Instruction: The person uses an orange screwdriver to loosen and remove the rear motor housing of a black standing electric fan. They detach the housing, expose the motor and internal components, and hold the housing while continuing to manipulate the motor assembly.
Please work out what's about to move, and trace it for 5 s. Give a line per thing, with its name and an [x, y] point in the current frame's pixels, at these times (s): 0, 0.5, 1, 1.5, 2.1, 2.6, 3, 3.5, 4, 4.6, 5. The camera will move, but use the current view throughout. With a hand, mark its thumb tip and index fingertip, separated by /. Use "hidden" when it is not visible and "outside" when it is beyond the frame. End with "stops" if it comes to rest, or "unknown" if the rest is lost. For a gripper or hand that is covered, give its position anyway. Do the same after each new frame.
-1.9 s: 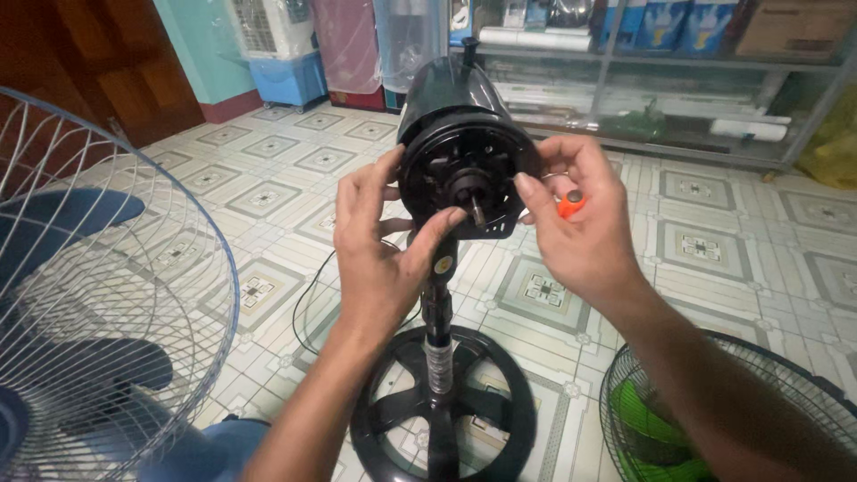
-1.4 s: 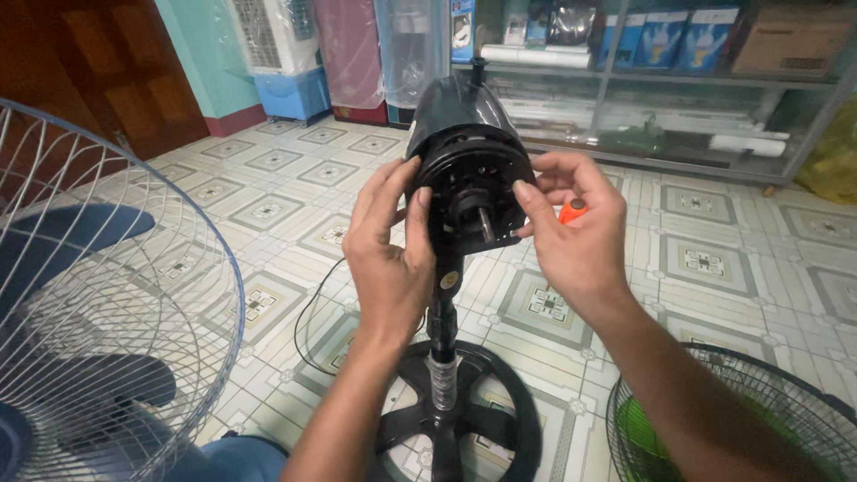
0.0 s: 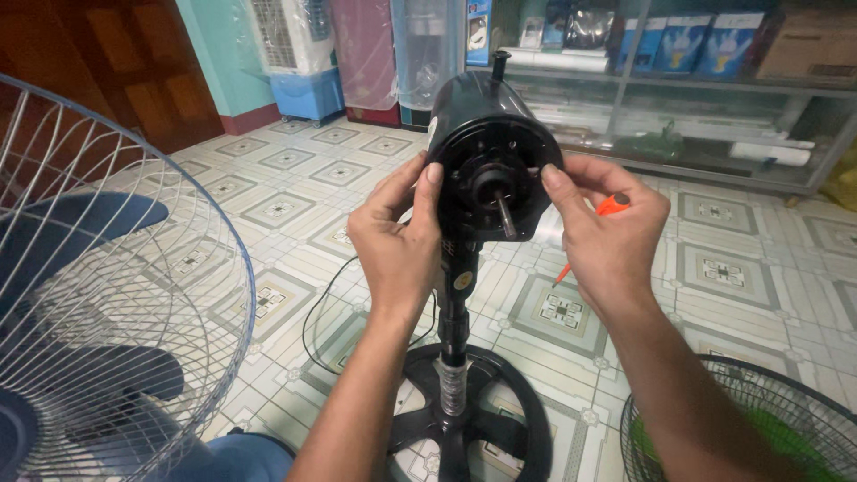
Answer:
orange screwdriver: [605, 209] [610, 207] [609, 201] [604, 194] [601, 207] [593, 198] [565, 204] [540, 188] [535, 179] [544, 173] [545, 172]
round black motor cover: [494, 179] [496, 176] [495, 172] [489, 168] [492, 179] [496, 169] [492, 172] [471, 163] [463, 157] stops
black standing fan: [457, 281] [460, 282] [459, 284] [455, 282] [456, 281] [458, 280] [450, 279] [445, 283] [444, 282] stops
left hand: [433, 169]/[425, 152] [435, 161]/[427, 145] [435, 151]/[424, 145] [426, 152]/[419, 148] [430, 169]/[423, 153] [439, 157]/[429, 141] [448, 137]/[433, 87] [413, 125]/[415, 102] [405, 148]/[400, 111] [408, 155]/[400, 130] [408, 155]/[399, 130]
right hand: [550, 173]/[558, 162] [556, 166]/[562, 158] [557, 161]/[561, 157] [550, 154]/[557, 152] [550, 165]/[558, 165] [553, 154]/[559, 148] [535, 158]/[538, 116] [507, 140]/[506, 108] [501, 137]/[500, 104] [499, 139]/[500, 114] [500, 140]/[502, 118]

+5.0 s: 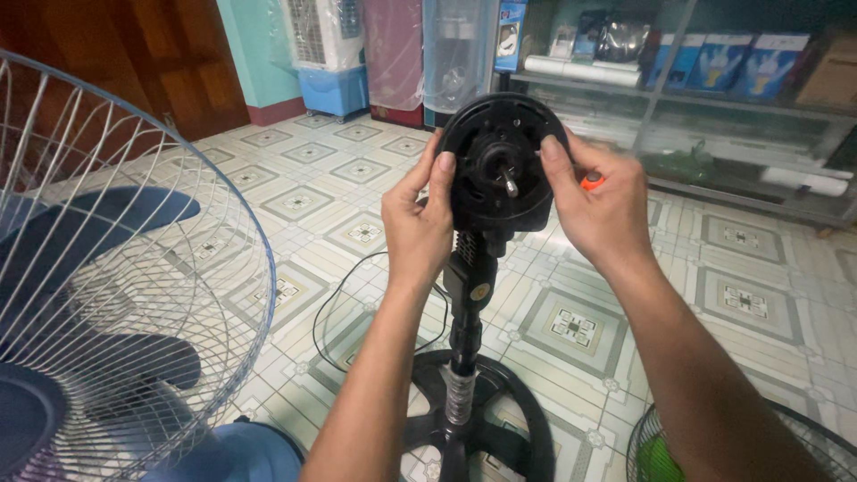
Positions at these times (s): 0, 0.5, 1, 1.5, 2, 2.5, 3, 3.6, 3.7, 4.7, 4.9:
orange screwdriver: [589, 183] [598, 189] [589, 247] [587, 245] [597, 253] [595, 208] [592, 217] [569, 285] [567, 281] [563, 270] [568, 269]
left hand: [452, 158]/[443, 133] [457, 168]/[441, 147] [465, 177]/[448, 148] [458, 156]/[450, 140] [465, 137]/[461, 116] [460, 173]/[443, 146] [458, 186]/[443, 170] [459, 199]/[448, 184] [458, 198]/[450, 187] [469, 206]/[456, 193] [475, 206]/[431, 154]
right hand: [545, 149]/[547, 126] [550, 160]/[552, 133] [557, 170]/[557, 143] [554, 171]/[552, 151] [551, 168]/[559, 129] [545, 183]/[557, 143] [537, 194]/[545, 176] [540, 199]/[541, 202] [540, 198]/[541, 201] [545, 202]/[545, 204] [545, 204]/[565, 161]

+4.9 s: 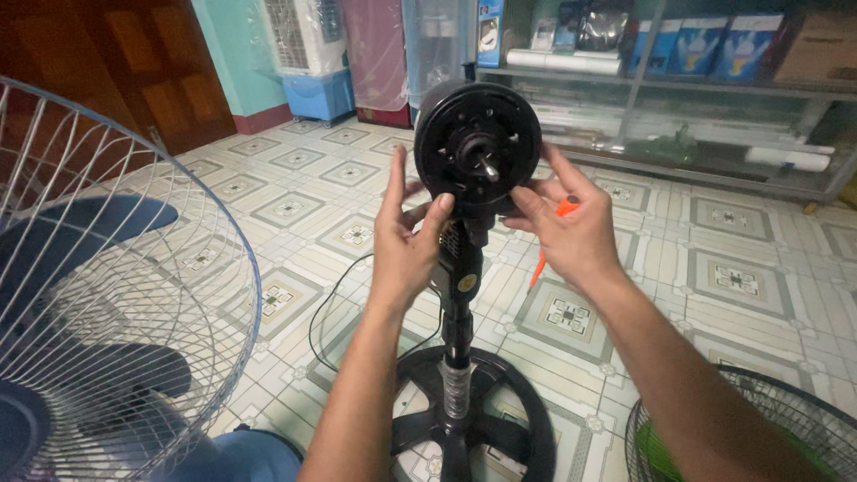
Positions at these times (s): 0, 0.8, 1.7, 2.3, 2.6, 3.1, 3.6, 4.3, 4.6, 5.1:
orange screwdriver: [544, 257] [556, 239] [553, 210] [544, 245] [552, 251] [553, 250] [560, 270] [548, 286] [542, 284] [544, 278]
left hand: [447, 199]/[400, 149] [427, 143]/[422, 114] [458, 208]/[418, 114] [454, 214]/[407, 113] [452, 213]/[410, 112] [449, 217]/[414, 117] stops
right hand: [516, 193]/[535, 149] [515, 160]/[517, 108] [506, 206]/[526, 118] [509, 205]/[514, 153] [515, 195]/[502, 189] [508, 204]/[501, 207] [519, 225]/[502, 219] [529, 187]/[498, 223] [522, 194]/[500, 211] [522, 191]/[494, 223]

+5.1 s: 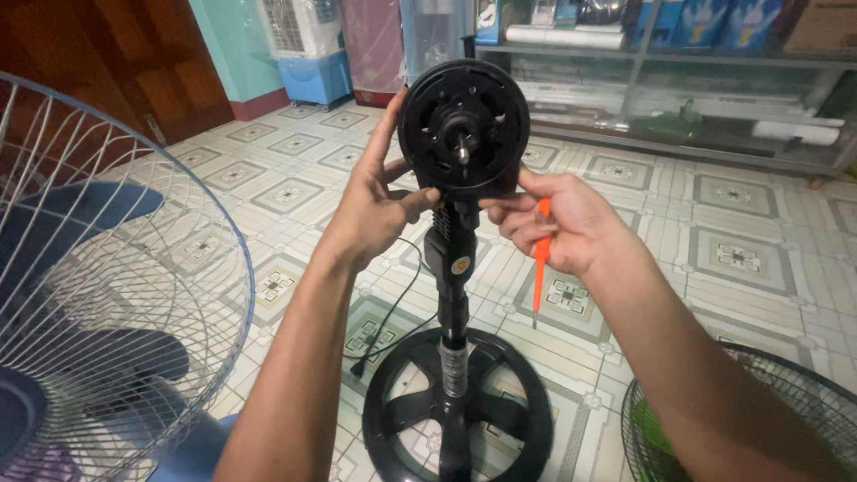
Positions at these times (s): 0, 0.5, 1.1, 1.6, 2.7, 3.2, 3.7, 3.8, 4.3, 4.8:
orange screwdriver: [541, 257] [535, 253] [550, 255] [539, 245] [556, 218] [555, 162] [548, 179] [546, 185] [538, 233] [541, 244]
left hand: [436, 197]/[400, 91] [436, 195]/[400, 91] [440, 192]/[402, 92] [444, 189]/[404, 89] [435, 151]/[407, 86] [427, 97]/[413, 68] [431, 108]/[418, 72] [430, 147]/[401, 95] [434, 190]/[393, 125] [433, 195]/[389, 131]
right hand: [518, 168]/[490, 202] [519, 174]/[505, 186] [500, 184]/[494, 177] [503, 181]/[504, 170] [502, 157]/[505, 99] [498, 156]/[511, 106] [497, 166]/[511, 107] [498, 173]/[511, 105] stops

